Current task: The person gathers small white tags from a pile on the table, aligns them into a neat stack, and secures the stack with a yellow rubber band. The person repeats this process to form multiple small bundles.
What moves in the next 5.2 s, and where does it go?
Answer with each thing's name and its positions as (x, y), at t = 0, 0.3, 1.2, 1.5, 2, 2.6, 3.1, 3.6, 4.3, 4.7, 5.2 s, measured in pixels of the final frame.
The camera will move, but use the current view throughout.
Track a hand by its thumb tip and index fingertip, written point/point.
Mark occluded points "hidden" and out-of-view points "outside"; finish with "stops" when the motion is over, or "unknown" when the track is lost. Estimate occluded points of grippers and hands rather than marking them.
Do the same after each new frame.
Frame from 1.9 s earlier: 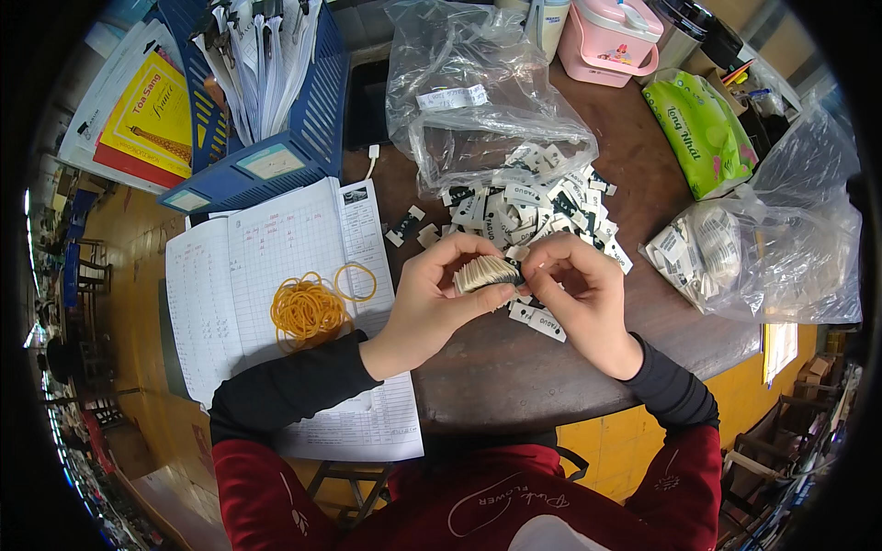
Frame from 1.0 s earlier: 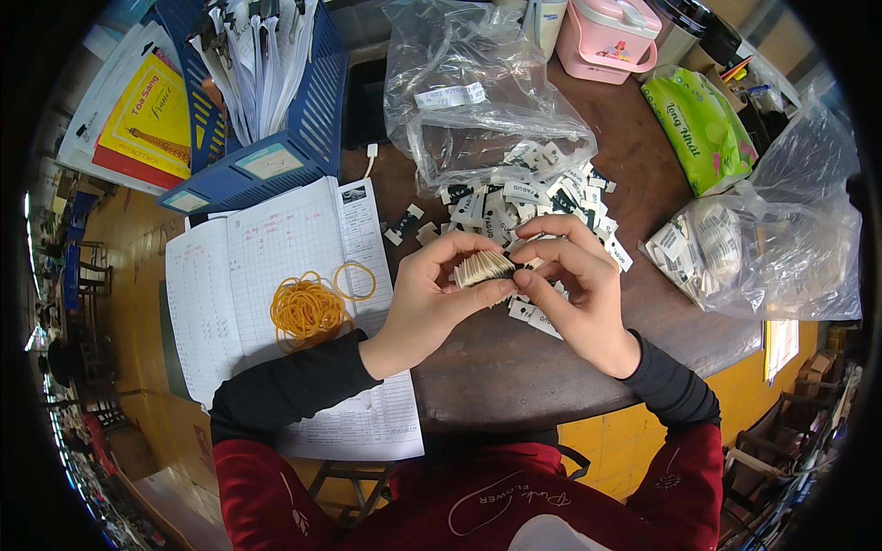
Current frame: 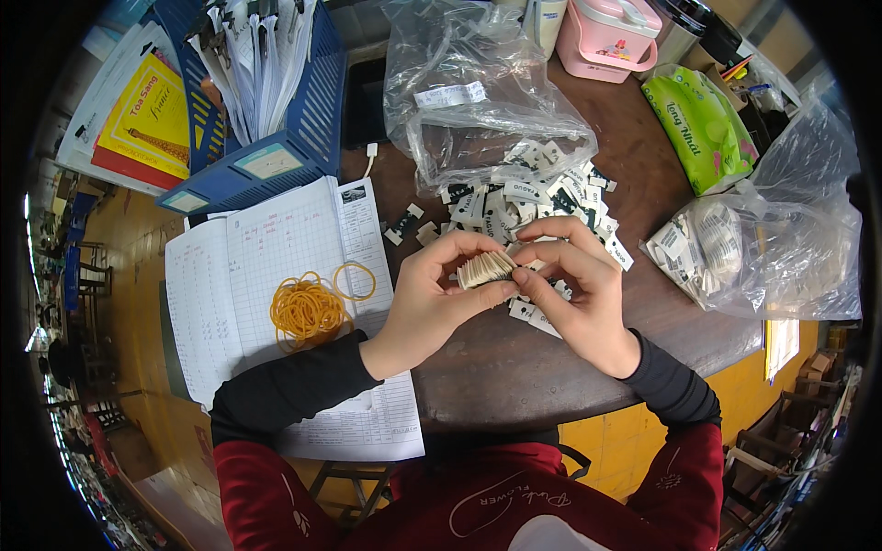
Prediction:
left hand: (507, 290)/(500, 250) (507, 290)/(500, 250) (508, 292)/(501, 247) (509, 295)/(498, 248) (505, 293)/(501, 249) (506, 294)/(497, 248) (506, 290)/(496, 244) (506, 288)/(497, 240) (508, 288)/(500, 255) (510, 293)/(502, 260) (500, 276)/(477, 222)

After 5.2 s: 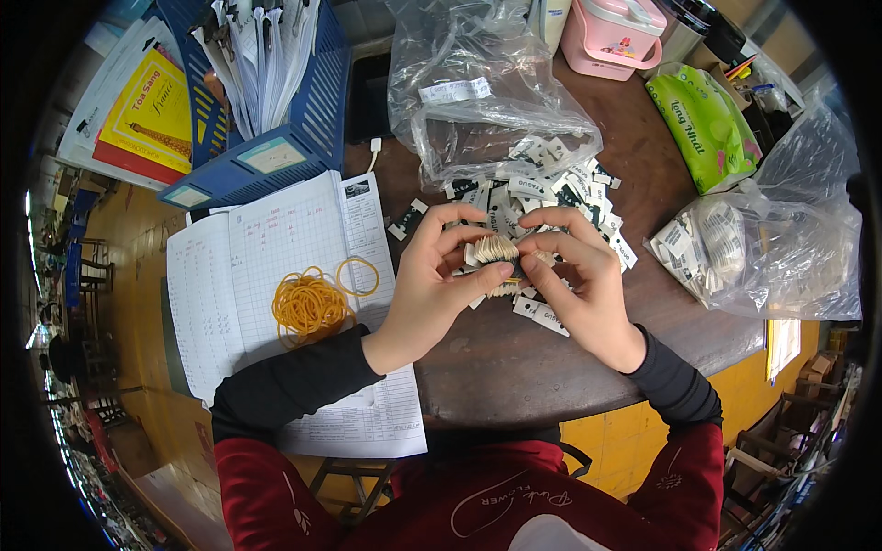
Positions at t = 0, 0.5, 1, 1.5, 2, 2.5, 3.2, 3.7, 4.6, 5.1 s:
bundle of white tags with yellow rubber band: (498, 255) (502, 258) (501, 258) (502, 258) (502, 258) (498, 258) (499, 264) (500, 264) (509, 266) (507, 275)
left hand: (504, 272)/(481, 218) (507, 283)/(477, 220) (506, 282)/(475, 220) (506, 282)/(476, 223) (506, 281)/(475, 224) (500, 276)/(477, 228) (505, 286)/(484, 236) (506, 286)/(485, 238) (510, 290)/(490, 235) (509, 296)/(496, 246)
right hand: (527, 262)/(520, 250) (527, 269)/(525, 256) (529, 269)/(522, 255) (527, 269)/(523, 256) (526, 271)/(525, 258) (523, 268)/(517, 257) (525, 271)/(518, 260) (526, 270)/(521, 259) (522, 281)/(529, 259) (517, 285)/(532, 263)

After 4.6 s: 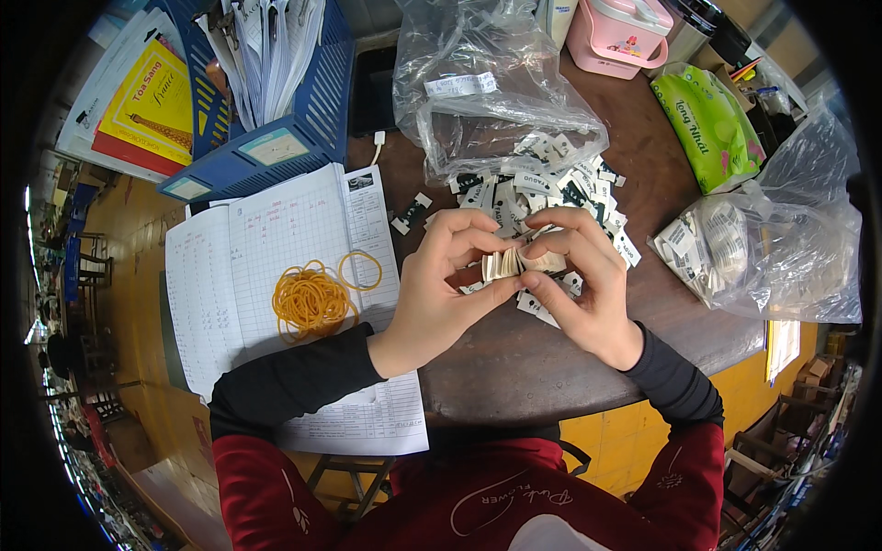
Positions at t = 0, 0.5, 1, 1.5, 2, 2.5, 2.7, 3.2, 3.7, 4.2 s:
left hand: (515, 286)/(496, 230) (514, 293)/(502, 242) (515, 279)/(493, 229) (508, 268)/(483, 220) (511, 271)/(484, 222) (515, 280)/(496, 225) stops
right hand: (527, 277)/(535, 256) (522, 282)/(538, 260) (541, 257)/(534, 248) (535, 268)/(532, 247) (537, 268)/(533, 250) (537, 270)/(533, 257) (536, 270)/(533, 258) (529, 274)/(530, 257) (531, 266)/(530, 255) (531, 266)/(528, 255)

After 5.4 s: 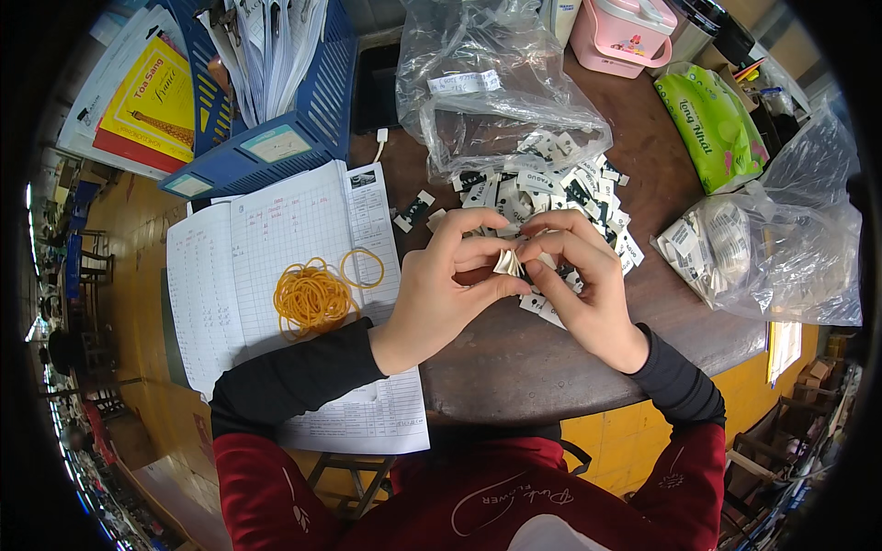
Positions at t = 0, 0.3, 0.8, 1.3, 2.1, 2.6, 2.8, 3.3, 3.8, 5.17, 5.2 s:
bundle of white tags with yellow rubber band: (517, 262) (520, 261) (518, 261) (520, 265) (524, 252) (528, 241) (526, 239) (504, 231) (523, 214) (266, 222) (266, 222)
left hand: (523, 283)/(499, 224) (521, 282)/(499, 223) (521, 283)/(505, 222) (529, 297)/(512, 222) (515, 284)/(507, 222) (526, 283)/(513, 204) (523, 279)/(516, 202) (517, 262)/(520, 213) (517, 232)/(524, 189) unknown
right hand: (531, 266)/(528, 256) (527, 272)/(527, 257) (529, 272)/(527, 260) (532, 262)/(534, 253) (534, 279)/(543, 215) (536, 276)/(542, 216) (532, 278)/(538, 227) (522, 281)/(521, 230) (528, 270)/(534, 236) (564, 235)/(549, 212) (563, 240)/(545, 217)

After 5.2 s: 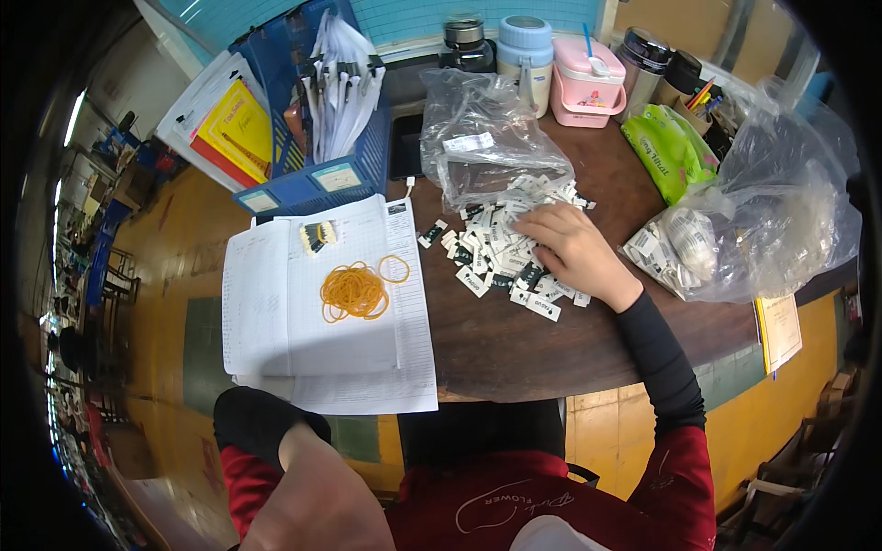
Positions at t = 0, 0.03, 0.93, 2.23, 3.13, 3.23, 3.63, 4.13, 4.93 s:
small stack of white tags: hidden hidden (529, 236) (519, 245) (515, 256) (516, 259) (513, 258) (511, 266) (486, 222)
left hand: outside outside (507, 254)/(513, 226) (509, 264)/(506, 261) (501, 254)/(506, 248) (503, 257)/(507, 249) (502, 259)/(511, 239) (505, 281)/(524, 258) (480, 219)/(496, 209)
right hand: (542, 242)/(528, 223) (542, 246)/(526, 228) (539, 238)/(533, 229) (538, 243)/(535, 237) (519, 267)/(517, 240) (519, 269)/(518, 238) (523, 266)/(516, 238) (520, 270)/(509, 240) (514, 259)/(512, 239)

